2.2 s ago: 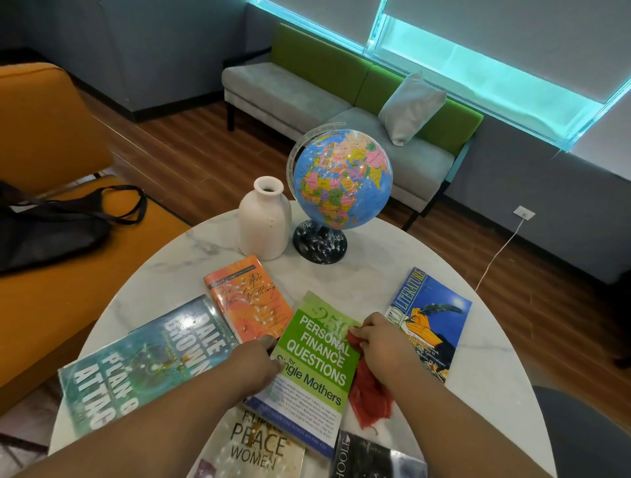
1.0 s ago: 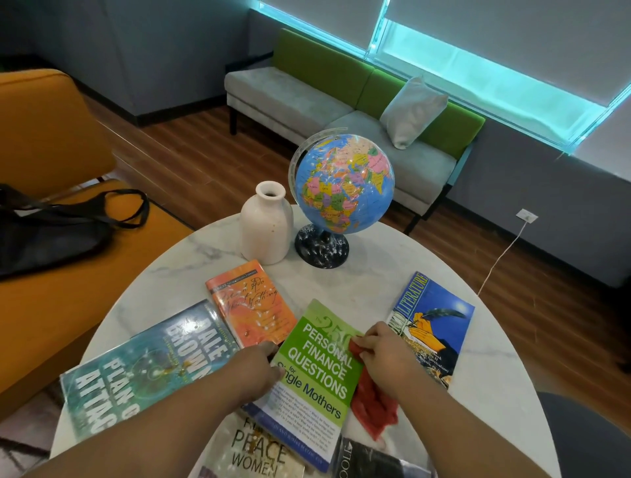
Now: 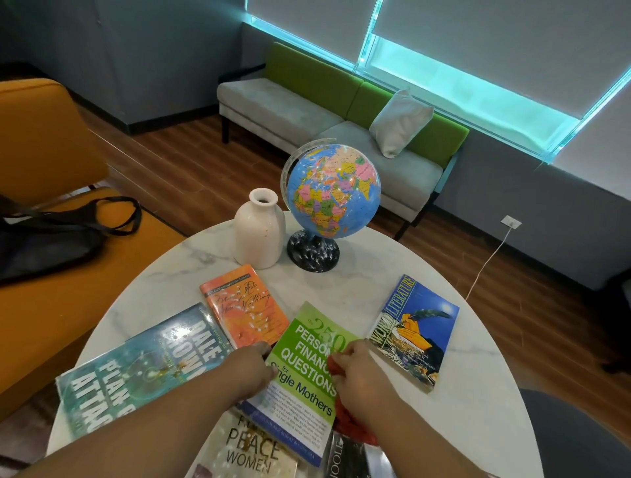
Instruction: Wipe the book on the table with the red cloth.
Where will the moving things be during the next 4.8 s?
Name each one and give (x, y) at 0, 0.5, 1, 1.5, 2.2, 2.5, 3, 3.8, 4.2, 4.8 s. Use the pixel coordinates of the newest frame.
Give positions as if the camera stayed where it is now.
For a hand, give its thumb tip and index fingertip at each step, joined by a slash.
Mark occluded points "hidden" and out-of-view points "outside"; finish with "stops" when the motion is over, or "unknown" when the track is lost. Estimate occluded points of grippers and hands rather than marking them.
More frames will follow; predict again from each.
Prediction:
red cloth: (349, 419) (353, 418) (361, 409) (360, 413) (359, 397) (357, 395) (363, 407) (301, 391) (317, 405) (332, 370)
left hand: (278, 368)/(273, 352) (278, 368)/(275, 352) (278, 368)/(275, 351) (280, 369)/(276, 352) (278, 367)/(275, 351) (278, 367)/(276, 350) (278, 369)/(276, 353) (259, 401)/(276, 358) (266, 394)/(277, 351) (267, 392)/(277, 351)
right hand: (334, 368)/(331, 350) (333, 374)/(331, 363) (345, 360)/(346, 353) (335, 354)/(330, 344) (333, 343)/(325, 332) (328, 341)/(323, 328) (335, 356)/(331, 348) (297, 384)/(293, 374) (283, 367)/(278, 356) (313, 318)/(307, 308)

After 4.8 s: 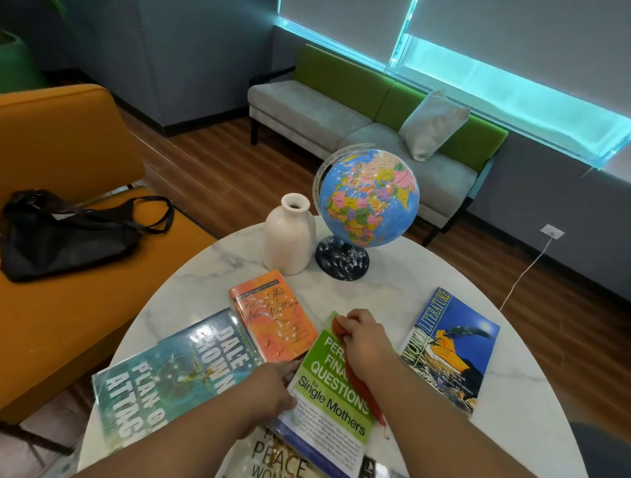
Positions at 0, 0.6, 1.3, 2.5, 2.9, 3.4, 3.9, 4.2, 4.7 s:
green personal finance book: (329, 396) (332, 399) (337, 401) (367, 379) (376, 385) (378, 349) (385, 360) (377, 380) (364, 367)
red cloth: (361, 386) (310, 384) (355, 444) (354, 364) (439, 392) (428, 432) (357, 391) (338, 398) (383, 430)
left hand: (294, 406)/(304, 362) (292, 391)/(317, 377) (302, 395)/(312, 376) (338, 371)/(350, 349) (332, 377)/(348, 355) (325, 358)/(343, 338) (360, 353)/(373, 327) (350, 357)/(364, 335) (334, 342)/(351, 328)
right hand: (342, 330)/(335, 318) (312, 385)/(301, 365) (346, 444)/(336, 429) (371, 376)/(344, 351) (454, 363)/(457, 331) (430, 365)/(413, 344) (337, 394)/(342, 337) (333, 408)/(329, 344) (378, 387)/(364, 361)

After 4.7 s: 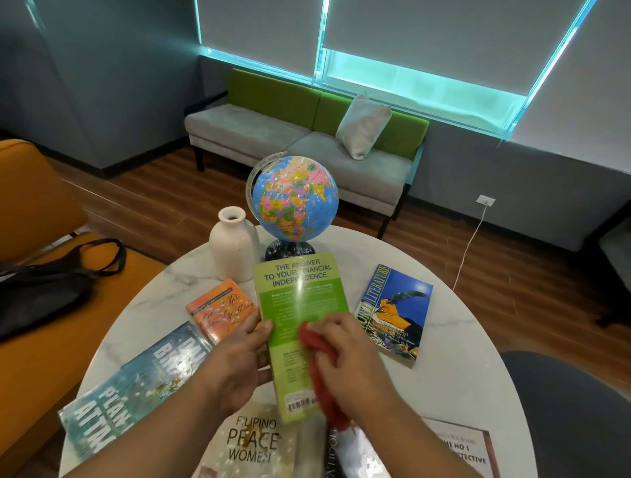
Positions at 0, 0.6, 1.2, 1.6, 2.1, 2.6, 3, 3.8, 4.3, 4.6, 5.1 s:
green personal finance book: (304, 335) (324, 360) (324, 359) (320, 350) (316, 347) (313, 349) (312, 349) (309, 309) (315, 317) (298, 298) (318, 299)
red cloth: (323, 379) (310, 282) (336, 351) (328, 342) (319, 350) (332, 345) (349, 351) (306, 348) (333, 385) (335, 409) (322, 396)
left hand: (275, 321)/(288, 306) (301, 333)/(308, 300) (300, 332)/(307, 303) (297, 323)/(303, 294) (294, 326)/(302, 293) (294, 327)/(293, 295) (293, 331)/(291, 293) (283, 296)/(287, 272) (293, 300)/(296, 277) (269, 285)/(271, 262) (305, 293)/(302, 263)
right hand: (315, 348)/(301, 329) (308, 290)/(299, 269) (316, 297)/(302, 280) (310, 284)/(299, 266) (306, 290)/(292, 272) (339, 288)/(328, 271) (353, 294)/(343, 279) (309, 359)/(289, 345) (312, 332)/(297, 316) (330, 359)/(317, 349) (281, 352)/(320, 315)

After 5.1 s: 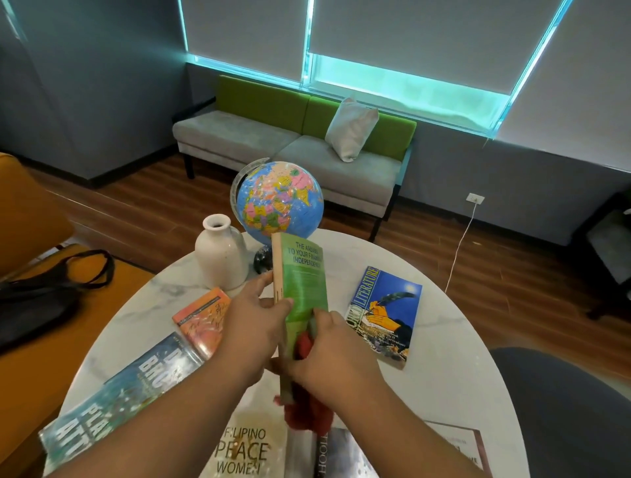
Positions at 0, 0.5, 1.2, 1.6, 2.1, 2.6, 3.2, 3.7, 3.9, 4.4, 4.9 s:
green personal finance book: (302, 306) (329, 294) (394, 295) (385, 310) stops
red cloth: (308, 404) (336, 405) (436, 372) (410, 384) (405, 390) (465, 369) outside outside outside outside outside
No. 1 Ladies' Detective Agency book: (458, 445) (458, 445) (458, 445) (458, 445) (458, 445) (458, 445) (458, 445) outside outside (461, 476) (461, 476)
left hand: (289, 300)/(285, 270) (341, 296)/(326, 261) (345, 325)/(354, 315) (345, 330)/(350, 320) (344, 329)/(347, 323) (340, 359)/(341, 342) outside/(371, 467) outside outside outside/(429, 426) outside/(428, 426)
right hand: (265, 361)/(305, 321) (328, 335)/(338, 343) (418, 322)/(417, 316) (404, 339)/(409, 322) (402, 342)/(413, 320) (473, 317)/(462, 322) outside outside outside outside/(499, 466) outside/(539, 457)

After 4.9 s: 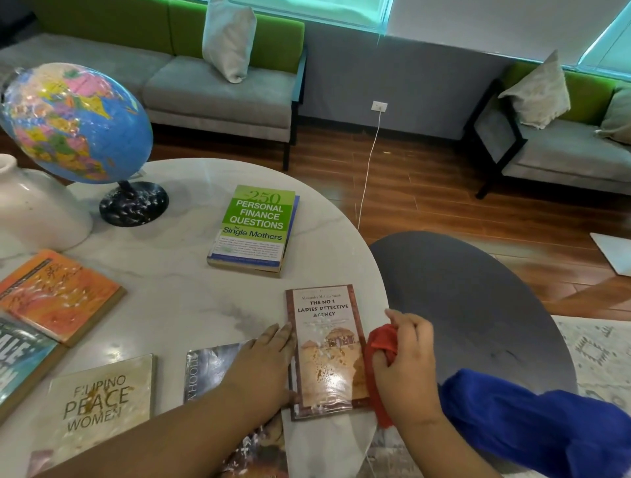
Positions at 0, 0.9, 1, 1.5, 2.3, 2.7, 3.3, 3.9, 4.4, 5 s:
red cloth: (380, 365) (354, 363) (354, 366) (354, 363) (367, 366) (350, 391) (348, 390) (337, 412) (335, 406) (326, 411)
right hand: (381, 346)/(383, 312) (340, 373)/(343, 352) (340, 371)/(338, 341) (348, 360)/(337, 348) (360, 367)/(349, 352) (342, 395)/(331, 377) (341, 393)/(327, 379) (333, 423)/(321, 404) (326, 408)/(314, 396) (318, 409)/(304, 400)

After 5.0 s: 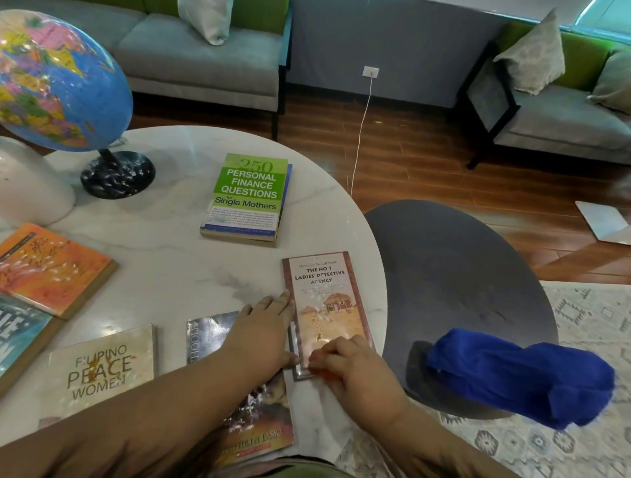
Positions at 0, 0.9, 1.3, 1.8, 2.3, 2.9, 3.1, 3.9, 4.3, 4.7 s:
red cloth: (326, 371) (335, 348) (328, 353) (322, 353) (317, 348) (327, 372) (338, 356) (344, 320) (339, 326) (337, 313)
right hand: (319, 369)/(305, 362) (332, 345)/(317, 331) (325, 356)/(307, 343) (320, 355)/(302, 344) (311, 345)/(296, 336) (316, 371)/(297, 367) (334, 359)/(318, 351) (341, 321)/(326, 310) (334, 325)/(320, 315) (335, 312)/(319, 301)

